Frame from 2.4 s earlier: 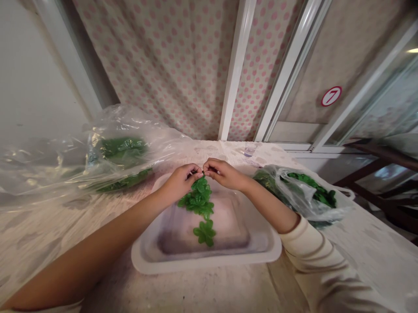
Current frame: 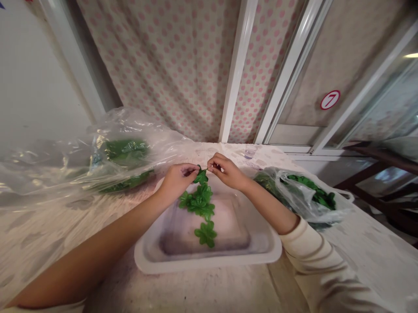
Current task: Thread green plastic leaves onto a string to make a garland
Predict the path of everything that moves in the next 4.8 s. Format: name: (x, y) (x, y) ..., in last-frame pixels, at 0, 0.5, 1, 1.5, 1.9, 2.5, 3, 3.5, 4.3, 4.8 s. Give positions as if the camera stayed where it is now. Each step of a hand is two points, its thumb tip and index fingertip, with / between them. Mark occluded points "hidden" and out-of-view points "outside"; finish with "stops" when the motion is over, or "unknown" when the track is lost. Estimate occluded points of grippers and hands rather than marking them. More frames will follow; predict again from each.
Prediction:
stack of green flower-shaped leaves: (201, 176) (199, 172) (196, 169) (190, 157) (183, 154) (196, 162) (198, 168) (199, 168) (200, 170) (202, 173)
single green flower-shaped leaf: hidden hidden hidden (199, 169) (195, 180) (204, 192) hidden hidden hidden hidden
left hand: (200, 172)/(201, 169) (194, 170)/(202, 170) (193, 166)/(199, 164) (189, 163)/(189, 153) (182, 159)/(182, 150) (198, 168)/(190, 155) (201, 174)/(195, 157) (201, 174)/(195, 157) (202, 177)/(197, 159) (203, 179)/(202, 170)
right hand: (209, 168)/(209, 171) (209, 167)/(208, 169) (208, 167)/(208, 169) (207, 176)/(206, 180) (208, 180)/(206, 184) (213, 166)/(206, 163) (210, 167)/(201, 159) (210, 167)/(201, 161) (208, 169)/(205, 166) (210, 169)/(208, 170)

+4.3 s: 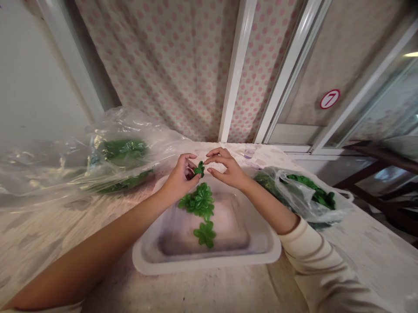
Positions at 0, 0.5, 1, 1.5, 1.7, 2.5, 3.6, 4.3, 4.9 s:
stack of green flower-shaped leaves: (199, 170) (201, 173) (201, 175) (201, 176) (201, 176) (200, 179) (199, 178) (197, 172) (202, 176)
left hand: (202, 176)/(196, 159) (202, 179)/(201, 169) (203, 174)/(205, 171) (203, 174)/(201, 175) (204, 176)/(201, 177) (203, 172)/(201, 176) (197, 168)/(202, 173) (196, 165)/(197, 163) (202, 171)/(203, 169)
right hand: (207, 168)/(204, 166) (209, 169)/(208, 169) (208, 173)/(206, 173) (206, 176)/(205, 175) (206, 178)/(206, 176) (206, 174)/(206, 174) (206, 172)/(207, 172) (205, 171)/(207, 171) (208, 172)/(210, 167)

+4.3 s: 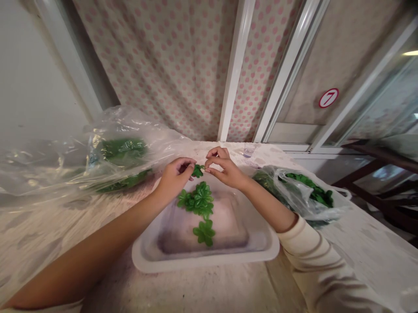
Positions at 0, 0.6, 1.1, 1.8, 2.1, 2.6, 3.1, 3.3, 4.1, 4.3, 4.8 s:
stack of green flower-shaped leaves: (197, 171) (201, 175) (197, 170) (193, 159) (198, 166) (200, 168) (200, 169) (202, 171) (203, 176) (203, 177) (201, 179)
single green flower-shaped leaf: hidden hidden (201, 172) (207, 200) hidden hidden hidden hidden hidden hidden hidden
left hand: (195, 164)/(196, 162) (201, 171)/(202, 168) (196, 164)/(196, 162) (194, 165)/(187, 153) (198, 170)/(191, 155) (201, 173)/(193, 157) (201, 173)/(193, 156) (202, 176)/(195, 159) (204, 178)/(204, 171) (204, 176)/(203, 174) (203, 171)/(201, 177)
right hand: (204, 170)/(206, 170) (208, 171)/(209, 166) (208, 174)/(210, 172) (204, 180)/(205, 175) (208, 166)/(200, 155) (206, 169)/(197, 160) (207, 167)/(199, 163) (206, 168)/(202, 165) (207, 168)/(207, 170) (205, 171)/(206, 172) (204, 171)/(207, 174)

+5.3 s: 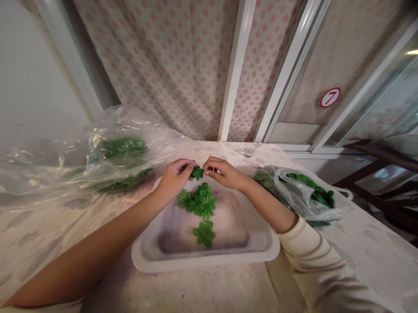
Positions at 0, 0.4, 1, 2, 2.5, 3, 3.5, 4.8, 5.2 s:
stack of green flower-shaped leaves: (197, 172) (194, 164) (192, 162) (197, 168) (202, 173) (201, 173) (202, 174) stops
left hand: (193, 164)/(197, 165) (191, 164)/(192, 160) (190, 162)/(191, 156) (194, 165)/(195, 164) (201, 175)/(197, 167) stops
right hand: (204, 172)/(204, 174) (204, 174)/(204, 176) (204, 178)/(205, 181) (207, 171)/(209, 176) (206, 170)/(196, 163) (207, 169)/(197, 165) (207, 169)/(201, 167) stops

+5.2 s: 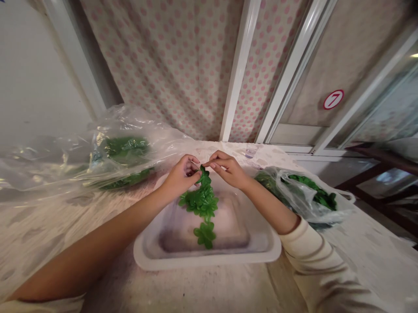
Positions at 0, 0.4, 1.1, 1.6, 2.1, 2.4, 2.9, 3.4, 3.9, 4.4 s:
stack of green flower-shaped leaves: (204, 177) (205, 177) (207, 179) (207, 181) (203, 178) (200, 172) (198, 166) (194, 162) (191, 158) (192, 159)
single green flower-shaped leaf: hidden hidden hidden hidden hidden hidden hidden (200, 168) (200, 169) (206, 192)
left hand: (204, 174)/(198, 165) (204, 176)/(200, 166) (206, 180)/(206, 171) (206, 180)/(207, 176) (201, 171)/(204, 174) (197, 168)/(199, 167) (195, 163)/(195, 160) (192, 160)/(192, 156) stops
right hand: (211, 166)/(203, 168) (209, 168)/(205, 169) (210, 171)/(210, 173) (210, 171)/(209, 172) (211, 171)/(210, 172) (210, 171)/(210, 172) (210, 173)/(210, 174) (210, 174)/(209, 175) (210, 178)/(209, 180) (214, 185)/(212, 184)

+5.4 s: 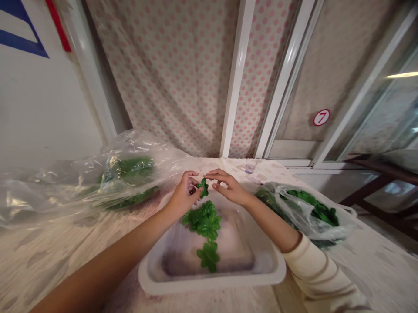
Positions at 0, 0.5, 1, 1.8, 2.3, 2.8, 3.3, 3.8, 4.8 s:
stack of green flower-shaped leaves: (203, 187) (203, 187) (203, 188) (206, 193) (205, 194) (205, 196) stops
left hand: (204, 188)/(197, 177) (203, 187)/(197, 176) (203, 188)/(197, 177) (207, 193)/(208, 186) (207, 191)/(207, 188) (207, 189)/(205, 191) stops
right hand: (212, 185)/(203, 178) (212, 184)/(203, 179) (212, 184)/(206, 183) (211, 187)/(212, 188) (208, 189)/(210, 190) (211, 188)/(211, 188) (210, 191)/(209, 192) stops

